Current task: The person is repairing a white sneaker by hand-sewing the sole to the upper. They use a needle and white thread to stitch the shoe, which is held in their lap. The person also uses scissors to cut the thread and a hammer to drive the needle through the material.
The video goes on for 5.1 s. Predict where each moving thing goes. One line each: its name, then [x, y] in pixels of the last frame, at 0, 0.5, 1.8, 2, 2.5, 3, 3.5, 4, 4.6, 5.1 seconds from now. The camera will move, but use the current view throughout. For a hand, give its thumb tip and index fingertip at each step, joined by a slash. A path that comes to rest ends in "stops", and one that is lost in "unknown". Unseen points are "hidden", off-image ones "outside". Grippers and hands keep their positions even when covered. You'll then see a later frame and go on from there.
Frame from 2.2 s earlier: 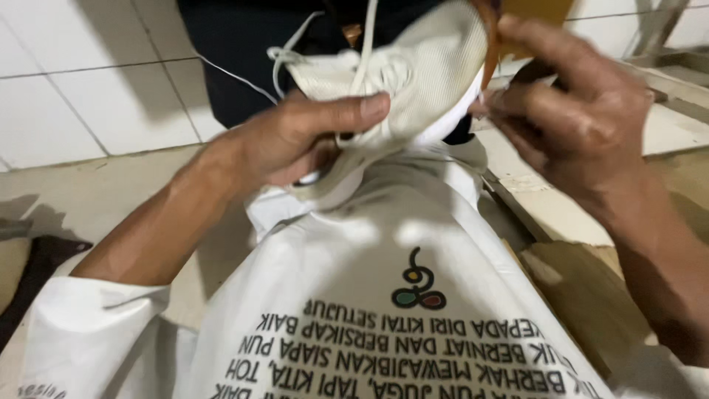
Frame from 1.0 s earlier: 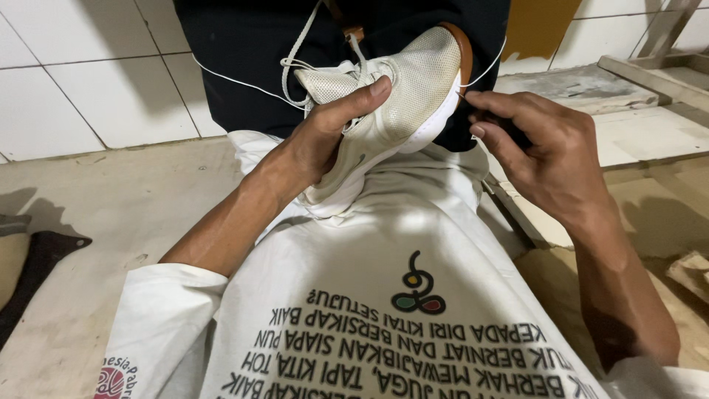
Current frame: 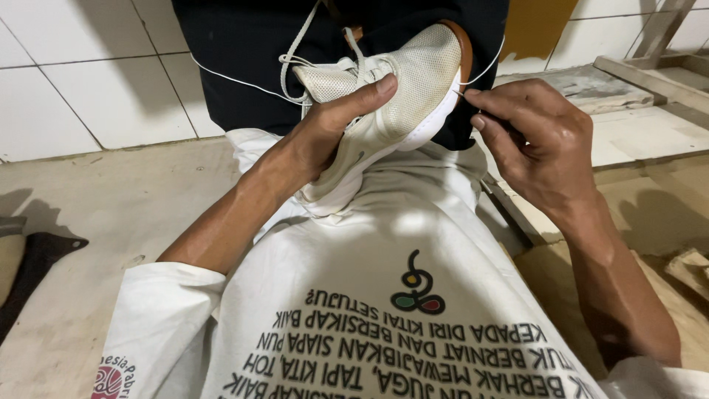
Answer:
white mesh sneaker with brown toe: [382, 109] [384, 114] [389, 140] [389, 142] [386, 137] [391, 143] [409, 80] [407, 80] [403, 87] [393, 92]
wooden-handled stitching awl: [493, 114] [494, 128] [484, 156] [480, 156] [468, 146] [467, 150] [520, 101] [516, 100] [501, 105] [491, 102]
length of white thread: [241, 82] [241, 82] [241, 82] [241, 82] [241, 82] [241, 82] [269, 74] [292, 131] [245, 91] [251, 107]
left hand: [391, 85]/[410, 84] [419, 110]/[400, 114] [414, 127]/[405, 138] [422, 137]/[410, 143] [424, 148]/[414, 136] [427, 152]/[412, 142] [338, 153]/[352, 135] [268, 149]/[265, 149] [368, 121]/[371, 112] [384, 115]/[394, 105]
right hand: [475, 119]/[473, 101] [473, 128]/[475, 119] [465, 153]/[468, 150] [466, 152]/[462, 149] [459, 142]/[453, 140] [452, 147]/[453, 145] [496, 92]/[505, 95] [491, 91]/[501, 92] [477, 97]/[493, 98] [472, 102]/[475, 104]

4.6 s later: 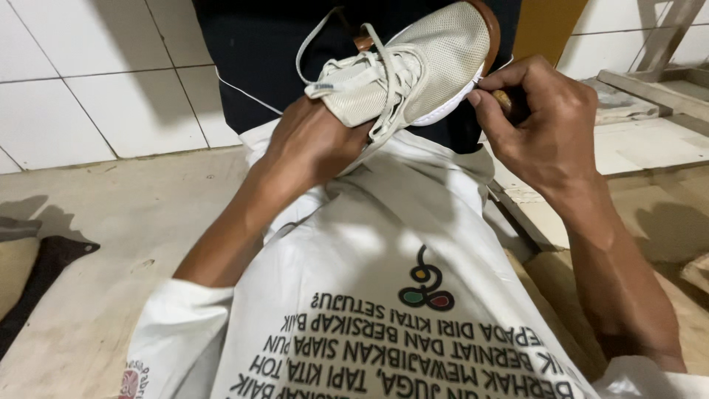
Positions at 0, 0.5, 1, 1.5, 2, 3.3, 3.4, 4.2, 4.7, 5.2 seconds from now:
white mesh sneaker with brown toe: [404, 86] [395, 92] [397, 96] [385, 99] [392, 99] [383, 82] [382, 82] [383, 75] [385, 77] [426, 114]
wooden-handled stitching awl: [502, 100] [492, 97] [497, 104] [479, 97] [477, 92] [529, 92] [534, 89] [499, 72] [494, 70] [514, 135]
length of white thread: [253, 98] [259, 113] [258, 112] [455, 84] [264, 118] [484, 59] [482, 59] [472, 53] [464, 55] [487, 120]
left hand: [371, 121]/[375, 112] [387, 115]/[397, 106] [390, 123]/[405, 112] [385, 120]/[381, 92] [389, 123]/[398, 106] [365, 99]/[366, 100] [369, 99]/[368, 97] [375, 93]/[367, 91] [375, 95]/[373, 85] [407, 127]/[400, 128]
right hand: [478, 93]/[493, 93] [473, 98]/[476, 100] [480, 104]/[479, 106] [463, 102]/[481, 60] [460, 100]/[465, 21] [514, 97]/[515, 57] [524, 85]/[518, 64] [483, 77]/[497, 63] [472, 73]/[487, 63] [505, 128]/[499, 115]

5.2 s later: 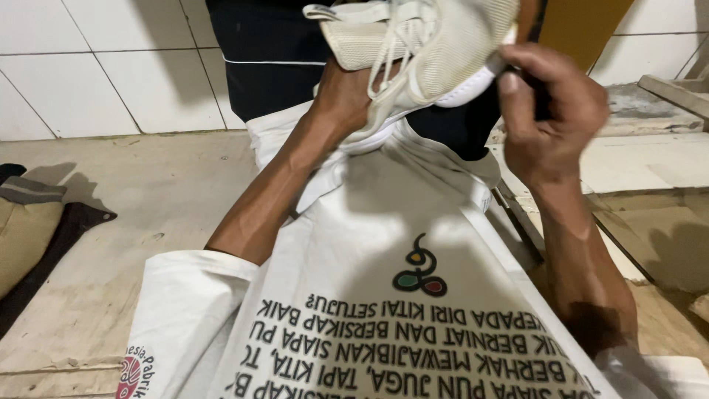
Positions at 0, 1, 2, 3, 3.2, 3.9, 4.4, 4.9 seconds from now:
white mesh sneaker with brown toe: [423, 55] [405, 47] [428, 37] [412, 29] [409, 32] [395, 34] stops
wooden-handled stitching awl: [526, 86] [515, 53] [636, 118] [546, 88] [563, 77] [545, 50] [533, 84] [506, 101]
length of white thread: [496, 61] [491, 24] [547, 62] [518, 35] [514, 37] [511, 28] [495, 39] [477, 69]
left hand: [401, 75]/[394, 76] [391, 66]/[384, 59] [406, 66]/[394, 75] [376, 55]/[369, 74] [376, 55]/[370, 72] [367, 70]/[363, 57] [394, 71]/[399, 39] [476, 56]/[483, 49]
right hand: [515, 78]/[508, 61] [493, 40]/[492, 14] [611, 119]/[623, 103] [513, 87]/[542, 33] [533, 70]/[563, 20] [504, 50]/[525, 9] [496, 74]/[512, 60] [469, 90]/[484, 67]

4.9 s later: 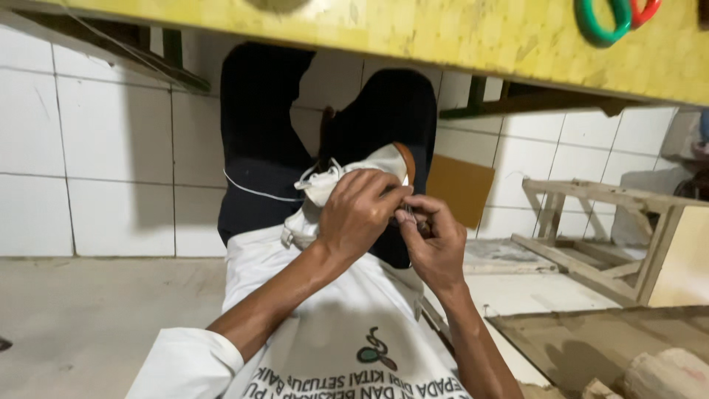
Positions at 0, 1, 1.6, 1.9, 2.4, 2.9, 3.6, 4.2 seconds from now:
white mesh sneaker with brown toe: [360, 183] [357, 200] stops
scissors with red and green handles: [620, 9] [619, 40] [462, 242] [439, 243] [434, 241] [436, 241] [429, 238] [432, 249]
length of white thread: [405, 208] [382, 186] [379, 179] [380, 178] [378, 179] [377, 180] stops
left hand: [404, 201]/[408, 198] [384, 192]/[385, 185] [381, 185]/[381, 177] [384, 183]/[384, 176] [384, 184]/[383, 178] [384, 187]/[383, 182] stops
right hand: [402, 220]/[409, 208] [621, 55]/[628, 45] [473, 279]/[462, 274] [468, 254]/[422, 267] [464, 250]/[416, 266] [466, 249]/[418, 271] [454, 248]/[413, 264] [459, 257]/[413, 276]

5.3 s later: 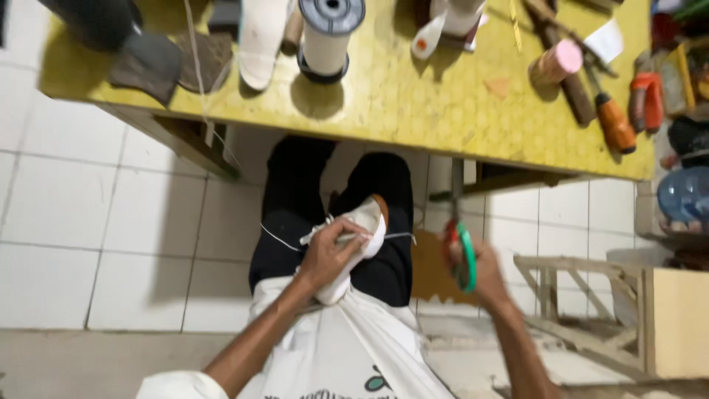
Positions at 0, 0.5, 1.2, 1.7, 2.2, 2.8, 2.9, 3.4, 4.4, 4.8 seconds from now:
white mesh sneaker with brown toe: [349, 244] [344, 239] [344, 239] [344, 239] [344, 239] [344, 239] [344, 239] [349, 233] [370, 249] [372, 250]
scissors with red and green handles: [458, 231] [495, 97] stops
length of white thread: [377, 236] [463, 187] [538, 55] [290, 221] [185, 187] hidden hidden hidden hidden hidden
left hand: [367, 246]/[367, 241] [529, 115]/[518, 121] outside [244, 212]/[248, 208] [176, 201]/[176, 199] [245, 242]/[240, 237] [258, 238]/[257, 229] [327, 249]/[325, 244] [283, 221]/[280, 232] [229, 269]/[218, 261]
right hand: [451, 253]/[446, 263] [535, 102]/[538, 94] [548, 110]/[546, 107] [543, 110]/[541, 108] [538, 108]/[537, 105] [521, 142]/[526, 140] [472, 176]/[476, 174] [360, 187]/[372, 188] [399, 222]/[411, 208] [404, 227]/[415, 210]

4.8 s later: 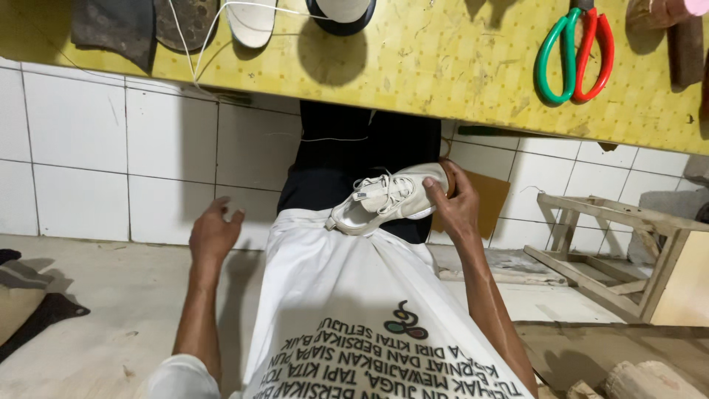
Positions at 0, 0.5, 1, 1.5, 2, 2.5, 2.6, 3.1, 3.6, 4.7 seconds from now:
white mesh sneaker with brown toe: [391, 199] [396, 200] [400, 208] [358, 182] [372, 188] [374, 193] stops
wooden-handled stitching awl: hidden hidden hidden [479, 153] [445, 152] [455, 160] [457, 158] [453, 165] stops
left hand: [244, 215]/[233, 205] [378, 213]/[383, 215] [394, 184]/[416, 176] [327, 133]/[364, 131] [355, 142]/[388, 155] [358, 144]/[387, 149] [358, 144]/[389, 149] [356, 150]/[389, 158] [355, 148]/[387, 154] [355, 149]/[388, 152]
right hand: [428, 186]/[444, 165] [428, 195]/[443, 169] [425, 165]/[429, 134] [488, 127]/[477, 116] [448, 146]/[438, 125] [446, 161]/[443, 142] [443, 165]/[439, 145] [434, 164]/[427, 149] stops

